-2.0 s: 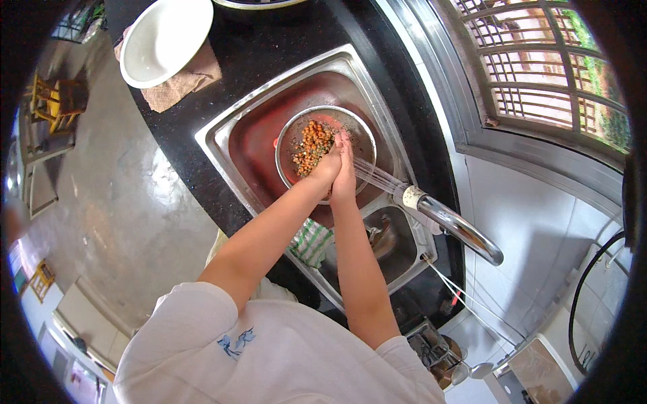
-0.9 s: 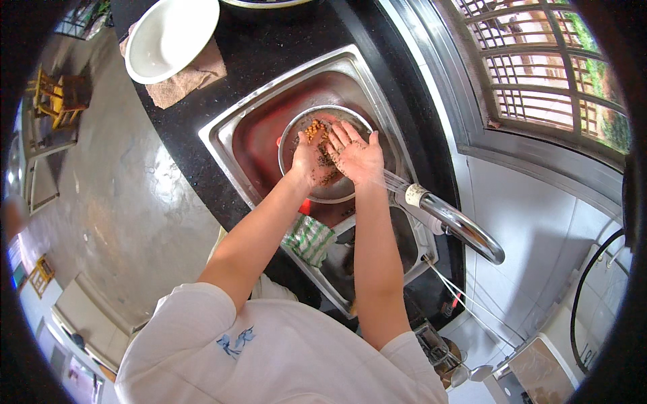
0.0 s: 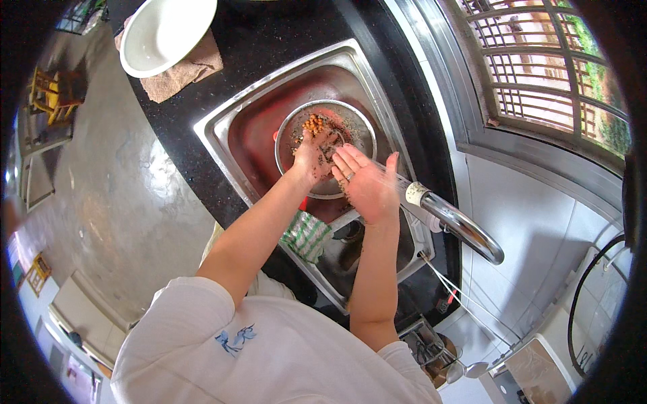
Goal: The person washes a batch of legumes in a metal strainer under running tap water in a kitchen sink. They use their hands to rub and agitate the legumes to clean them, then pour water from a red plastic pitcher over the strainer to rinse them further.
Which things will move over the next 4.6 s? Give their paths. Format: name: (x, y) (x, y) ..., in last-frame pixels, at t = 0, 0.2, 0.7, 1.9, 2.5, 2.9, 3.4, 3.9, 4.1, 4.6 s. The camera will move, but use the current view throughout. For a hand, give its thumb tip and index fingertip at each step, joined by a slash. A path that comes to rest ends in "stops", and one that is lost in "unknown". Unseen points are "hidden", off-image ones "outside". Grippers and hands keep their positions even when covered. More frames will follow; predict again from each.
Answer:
left hand: (306, 129)/(333, 130) (307, 129)/(335, 130) (305, 127)/(327, 127) (329, 119)/(345, 119) (310, 122)/(335, 119) (309, 128)/(334, 124) (306, 131)/(335, 123) (320, 129)/(352, 132) (330, 129)/(352, 138) (304, 123)/(341, 120)
right hand: (398, 153)/(344, 148) (397, 156)/(349, 154) (363, 129)/(349, 122) (402, 159)/(377, 144) (400, 154)/(380, 130) (401, 171)/(390, 154) (399, 174)/(389, 161) (393, 177)/(386, 166) (388, 175)/(377, 161) (390, 156)/(366, 143)

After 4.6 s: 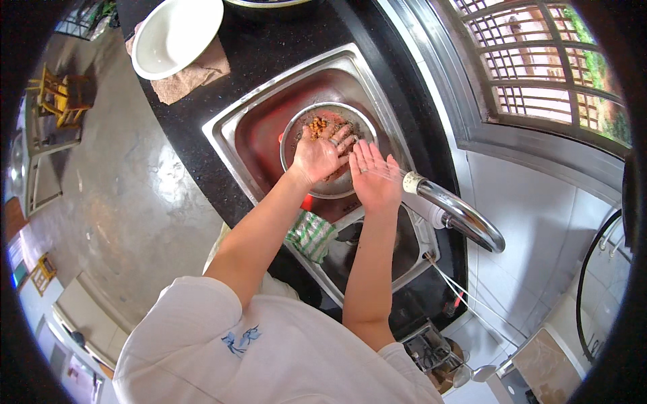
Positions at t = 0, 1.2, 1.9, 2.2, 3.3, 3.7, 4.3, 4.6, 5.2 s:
metal mesh strainer: (329, 149) (329, 149) (329, 149) (329, 149) (340, 161) (342, 160) (368, 178) (362, 166) (365, 160)
batch of mixed legumes: (321, 129) (321, 129) (321, 129) (321, 129) (337, 163) (343, 183) (342, 207) (346, 202) (351, 223)
left hand: (307, 125)/(343, 121) (326, 132)/(357, 150) (320, 134)/(352, 148) (354, 141)/(362, 142) (328, 154)/(333, 143) (338, 173)/(350, 164) (363, 189)/(376, 187) (379, 155)/(386, 148) (349, 148)/(363, 143)
right hand: (391, 154)/(367, 143) (384, 168)/(378, 157) (371, 156)/(366, 145) (377, 159)/(374, 150) (371, 190)/(377, 184) (374, 203)/(380, 193) (379, 228)/(386, 220) (370, 218)/(379, 210) (379, 217)/(388, 207)

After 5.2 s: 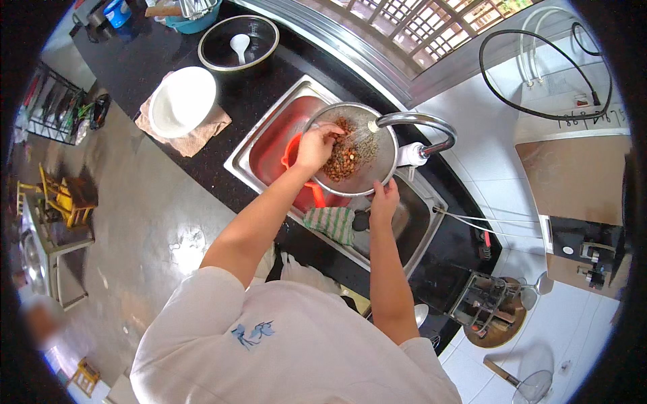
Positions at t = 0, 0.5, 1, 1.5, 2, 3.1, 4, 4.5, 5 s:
metal mesh strainer: (350, 149) (349, 143) (291, 128) (268, 128) (253, 138) (319, 154) (324, 159) (326, 157) (332, 167)
red plastic pitcher: (302, 158) (302, 158) (316, 167) (324, 147) (355, 141) (359, 153) (365, 142) (361, 145) (360, 139)
batch of mixed legumes: (348, 153) (342, 144) (291, 126) (265, 125) (247, 139) (305, 156) (310, 154) (310, 155) (316, 163)
left hand: (334, 139)/(341, 131) (328, 168)/(328, 161) (278, 156)/(278, 150) (254, 161)/(253, 153) (245, 175)/(242, 164) (305, 178)/(304, 171) (305, 179)/(302, 171) (308, 176)/(305, 169) (313, 186)/(313, 178)
right hand: (378, 182)/(381, 174) (377, 176)/(377, 170) (307, 199)/(312, 191) (318, 182)/(319, 183) (345, 186)/(346, 186) (362, 206)/(365, 201) (367, 193)/(371, 190) (366, 197)/(372, 192) (361, 188)/(371, 183)

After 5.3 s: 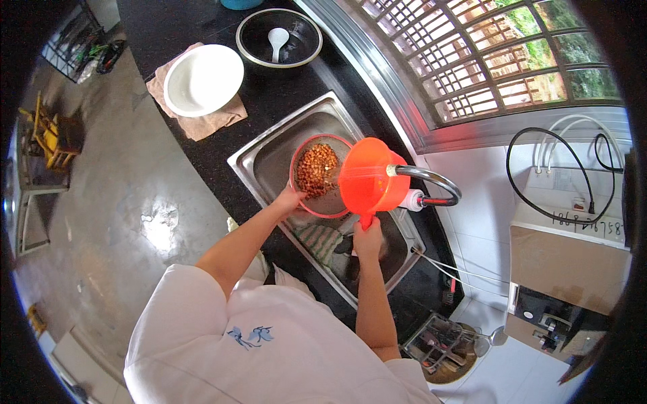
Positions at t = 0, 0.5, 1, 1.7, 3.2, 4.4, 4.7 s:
metal mesh strainer: (328, 176) (328, 176) (308, 158) (290, 143) (331, 184) (338, 175) (346, 177)
red plastic pitcher: (374, 178) (382, 176) (373, 181) (326, 177) hidden (305, 167) (305, 167)
batch of mixed legumes: (317, 170) (320, 172) (301, 156) (287, 140) (327, 181) (329, 175) (336, 173)
left hand: (307, 194)/(304, 180) (307, 195)/(300, 177) (291, 179)/(283, 167) (266, 172)/(267, 165) (308, 207)/(307, 200) (315, 198)/(317, 188) (319, 198)/(320, 187)
right hand: (357, 221)/(366, 219) (360, 222)/(375, 216) (356, 222)/(359, 220) (315, 207)/(321, 205) (392, 209)/(390, 207) (337, 187)/(338, 175) (327, 174)/(336, 164)

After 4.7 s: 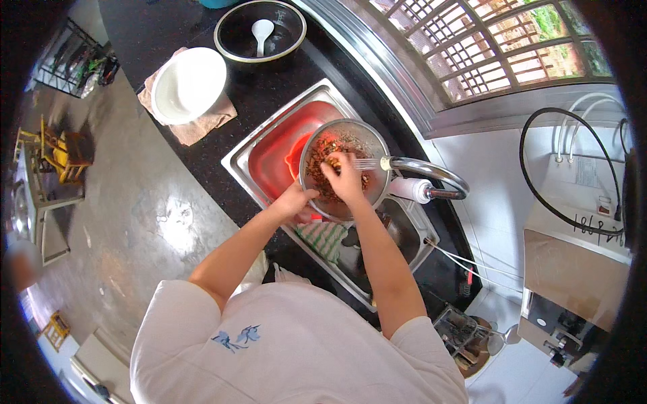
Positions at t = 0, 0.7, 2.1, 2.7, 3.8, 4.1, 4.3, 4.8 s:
right hand: (325, 167)/(334, 156) (345, 166)/(349, 147) (341, 177)/(339, 165) (345, 162)/(352, 146) (330, 171)/(334, 154) (347, 177)/(341, 159) (331, 179)/(325, 163) (322, 169)/(341, 149)

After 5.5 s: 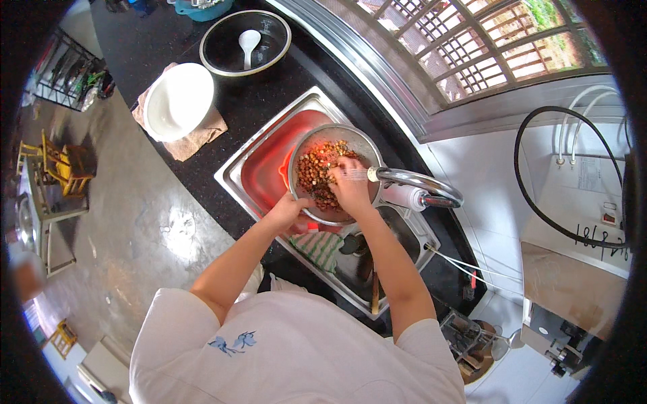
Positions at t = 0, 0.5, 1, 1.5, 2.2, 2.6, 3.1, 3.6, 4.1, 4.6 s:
batch of mixed legumes: (326, 173) (333, 173) (332, 170) (324, 176) (326, 183) (332, 179) (331, 173) (324, 186) (320, 178) (328, 178)
right hand: (330, 186)/(334, 167) (321, 187)/(318, 162) (320, 190)/(315, 177) (338, 199)/(336, 169) (330, 158)/(339, 148) (319, 185)/(316, 174) (312, 188)/(317, 169) (332, 179)/(325, 171) (329, 200)/(335, 167) (338, 188)/(337, 173)

